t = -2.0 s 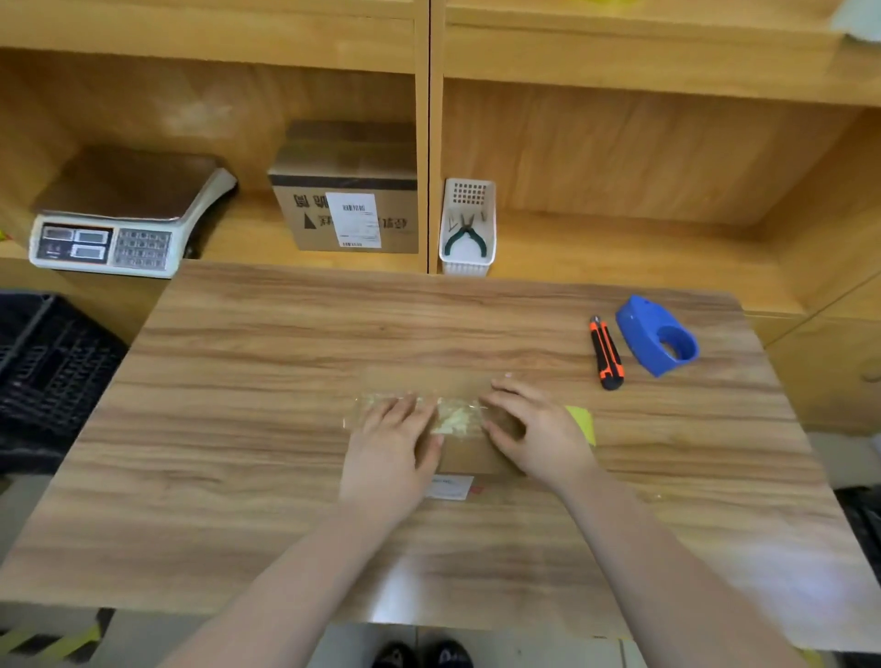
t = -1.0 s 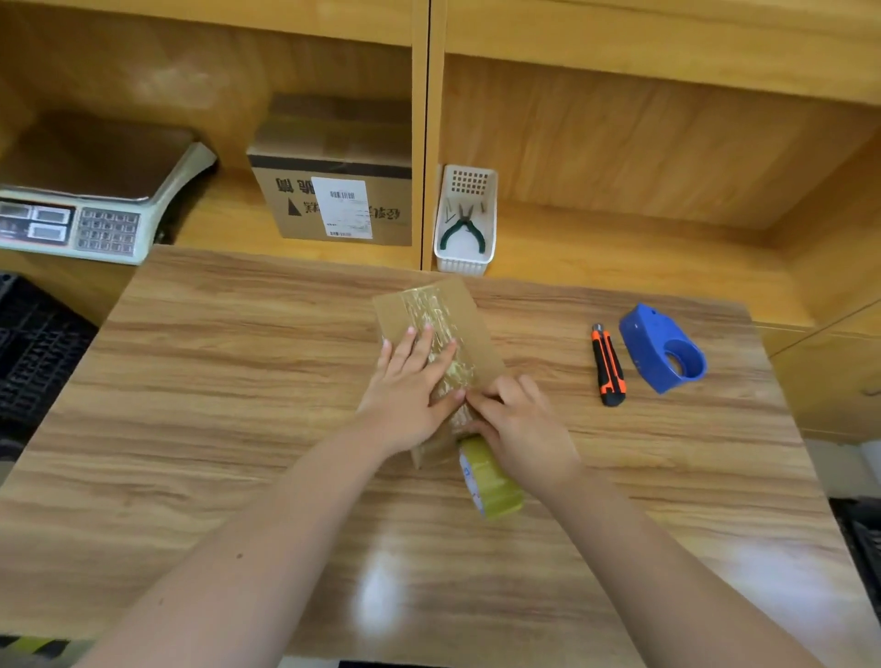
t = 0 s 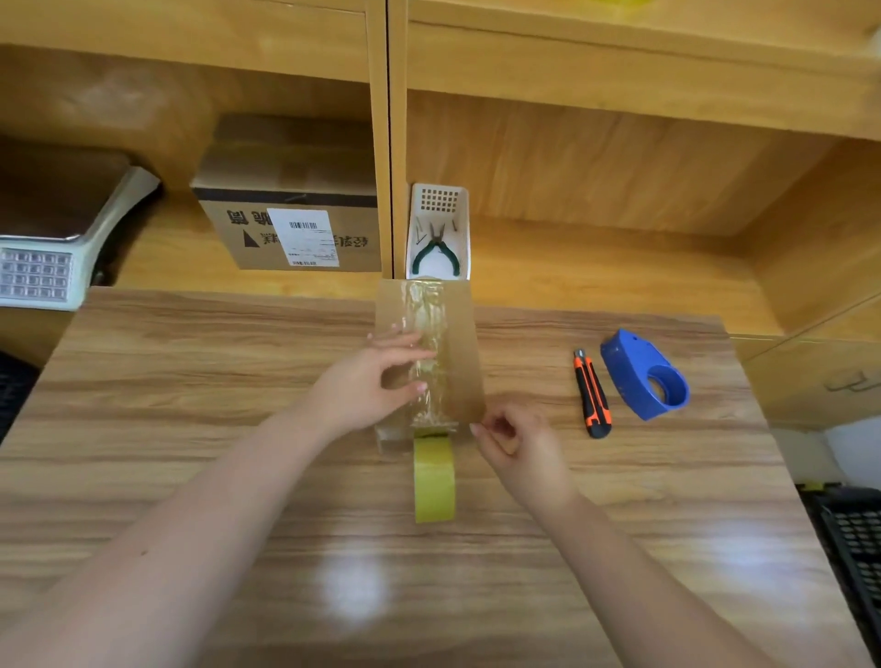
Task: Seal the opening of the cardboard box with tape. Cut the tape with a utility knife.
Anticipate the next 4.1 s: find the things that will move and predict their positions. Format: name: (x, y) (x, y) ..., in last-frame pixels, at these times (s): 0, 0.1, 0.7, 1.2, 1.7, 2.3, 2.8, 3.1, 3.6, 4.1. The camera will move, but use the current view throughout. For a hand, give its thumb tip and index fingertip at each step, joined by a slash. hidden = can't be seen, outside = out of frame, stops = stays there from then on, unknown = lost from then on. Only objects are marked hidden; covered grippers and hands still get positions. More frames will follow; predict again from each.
small taped cardboard box: (428, 358) (431, 358) (426, 384) stops
yellowish clear tape roll: (434, 479) (434, 479) (434, 479) (433, 479) (436, 485) (437, 495) (435, 524) (433, 508) (432, 536) (431, 539)
orange and black utility knife: (592, 394) (592, 394) (592, 394) (584, 390) (571, 437) (442, 391) (444, 383) (485, 376) (506, 472) (486, 477)
left hand: (431, 384)/(442, 345) (444, 397)/(456, 360) (401, 479)/(394, 474) (430, 494)/(430, 495) (436, 492)/(432, 498) (434, 490)/(427, 502) (436, 486)/(426, 514) (442, 503)/(435, 507) (427, 510)/(426, 511) (426, 507)/(424, 510)
right hand: (476, 429)/(484, 430) (468, 450)/(480, 463) (577, 426)/(585, 414) (581, 416)/(605, 406) (581, 459)/(564, 441) (448, 386)/(466, 407) (449, 377)/(455, 400) (497, 387)/(489, 385) (522, 479)/(518, 473) (504, 480)/(495, 459)

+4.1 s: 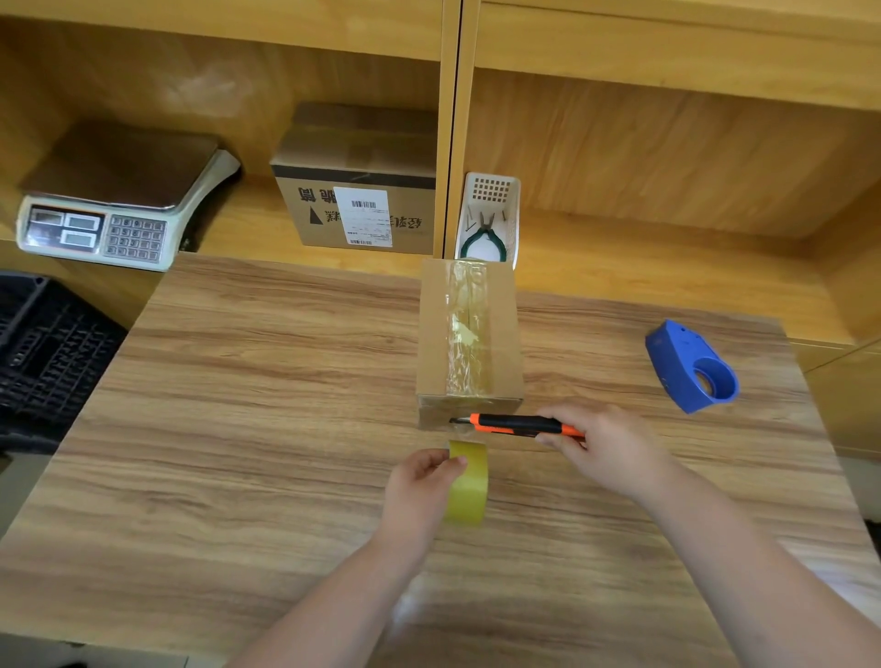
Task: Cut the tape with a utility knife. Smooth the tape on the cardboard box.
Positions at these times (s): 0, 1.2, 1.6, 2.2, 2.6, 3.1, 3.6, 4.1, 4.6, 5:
yellowish clear tape roll: (467, 482) (473, 492) (463, 509) (473, 510) (468, 535) (427, 553) stops
orange and black utility knife: (523, 426) (562, 434) (564, 478) (528, 448) (542, 474) (544, 598) stops
left hand: (463, 455)/(461, 459) (469, 464)/(469, 481) (463, 488)/(459, 492) (471, 492)/(464, 492) (468, 525)/(465, 519) (402, 660)/(425, 611) (413, 434)/(416, 390) (460, 397)/(465, 359) (453, 406)/(461, 357) (477, 409)/(468, 348)
right hand: (540, 437)/(532, 416) (573, 440)/(566, 430) (580, 490)/(571, 474) (556, 455)/(539, 438) (560, 481)/(552, 462) (540, 610)/(550, 604) (517, 464)/(529, 418) (470, 398)/(481, 365) (487, 407)/(481, 366) (473, 405)/(476, 367)

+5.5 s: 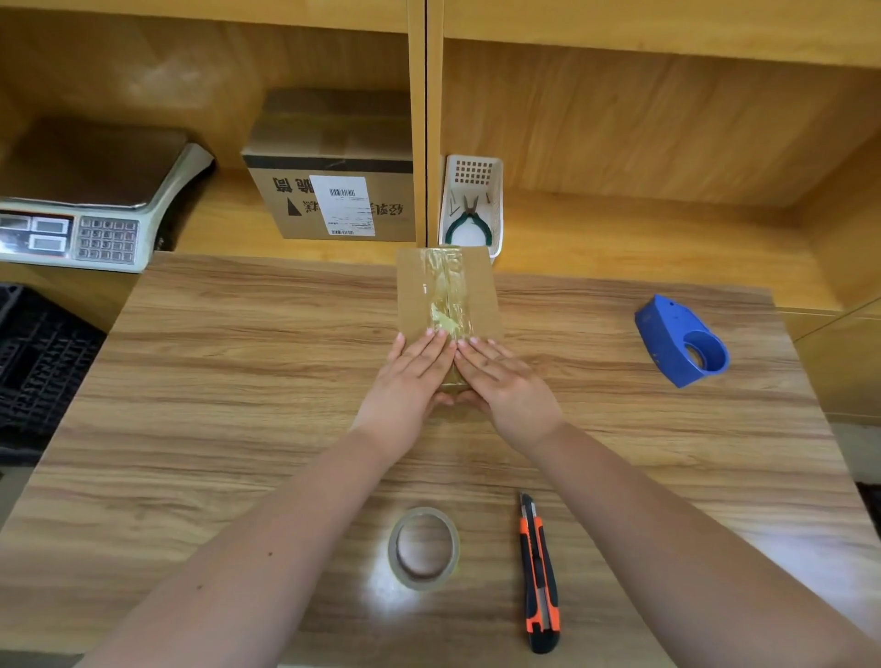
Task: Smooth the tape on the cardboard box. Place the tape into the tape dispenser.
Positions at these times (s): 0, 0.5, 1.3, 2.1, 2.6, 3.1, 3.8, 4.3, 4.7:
small taped cardboard box: (449, 322) (447, 366) stops
yellowish clear tape roll: (424, 547) (424, 547) (445, 513) (433, 475) (454, 490) (474, 411) (486, 333) (467, 275) (502, 258)
left hand: (451, 388)/(453, 334) (448, 405)/(462, 351) (436, 543)/(432, 506) (449, 511)/(428, 445) (480, 545)/(450, 423) (515, 457)/(472, 368) (537, 310)/(493, 260) (485, 98)/(498, 137) (492, 12)/(496, 116)
right hand: (471, 392)/(461, 355) (484, 398)/(484, 351) (453, 541)/(458, 494) (442, 468)/(439, 468) (451, 448)/(452, 446) (466, 363)/(466, 365) (506, 206)/(496, 219) (507, 39)/(484, 36) outside

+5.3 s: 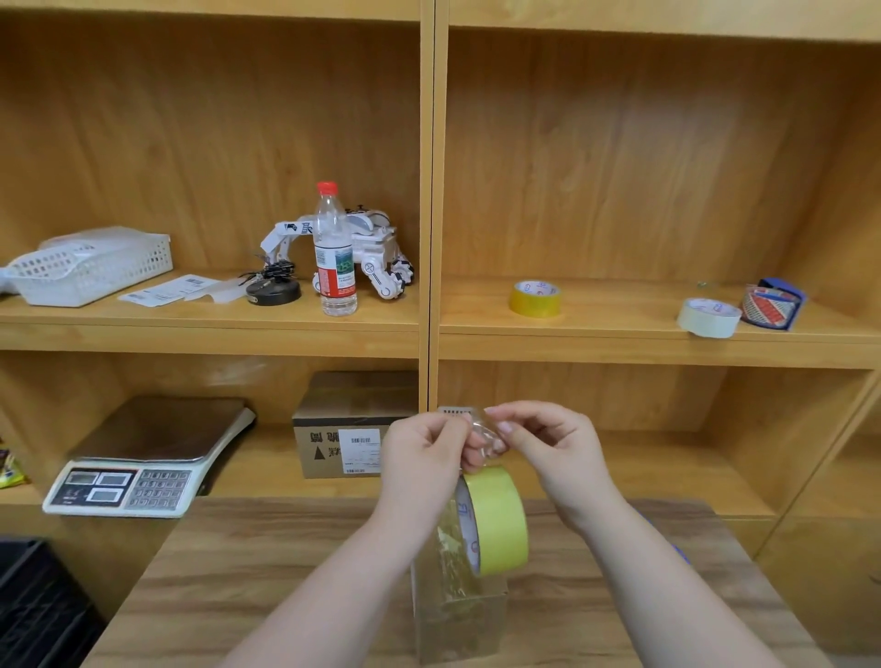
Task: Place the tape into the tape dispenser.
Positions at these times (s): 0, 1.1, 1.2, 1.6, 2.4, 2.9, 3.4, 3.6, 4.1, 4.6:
yellowish clear tape roll: (491, 521) (472, 508) (471, 504) (450, 513) (439, 467) (498, 471) (614, 475) (653, 470) (712, 511) (720, 536)
left hand: (461, 418)/(485, 447) (467, 419)/(465, 452) (466, 423)/(458, 453) (451, 432)/(448, 445) (438, 402)/(451, 420) (508, 460)/(491, 407) (621, 484)/(614, 439) (649, 482)/(652, 439) (698, 533)/(715, 489) (730, 549)/(694, 501)
right hand: (496, 425)/(490, 412) (487, 435)/(488, 442) (478, 438)/(476, 444) (459, 438)/(459, 442) (451, 394)/(452, 402) (505, 425)/(510, 431) (623, 460)/(634, 461) (657, 473)/(657, 445) (703, 532)/(708, 495) (710, 553)/(736, 526)

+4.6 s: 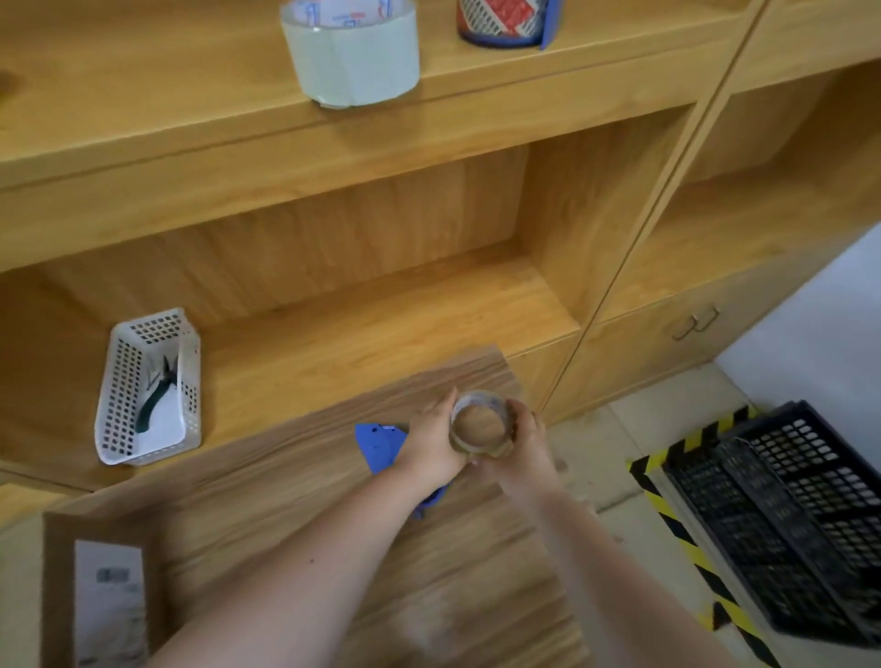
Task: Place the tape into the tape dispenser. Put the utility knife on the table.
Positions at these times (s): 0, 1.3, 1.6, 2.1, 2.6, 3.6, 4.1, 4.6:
orange and black utility knife: hidden outside outside outside outside outside (298, 568) (333, 522)
left hand: (487, 449)/(453, 385) (355, 579)/(368, 523) outside/(270, 655) outside outside outside (217, 623)/(211, 547) (277, 561)/(283, 504)
right hand: (467, 456)/(507, 398) (420, 557)/(433, 513) outside outside outside outside (287, 576)/(300, 554) (330, 516)/(339, 508)

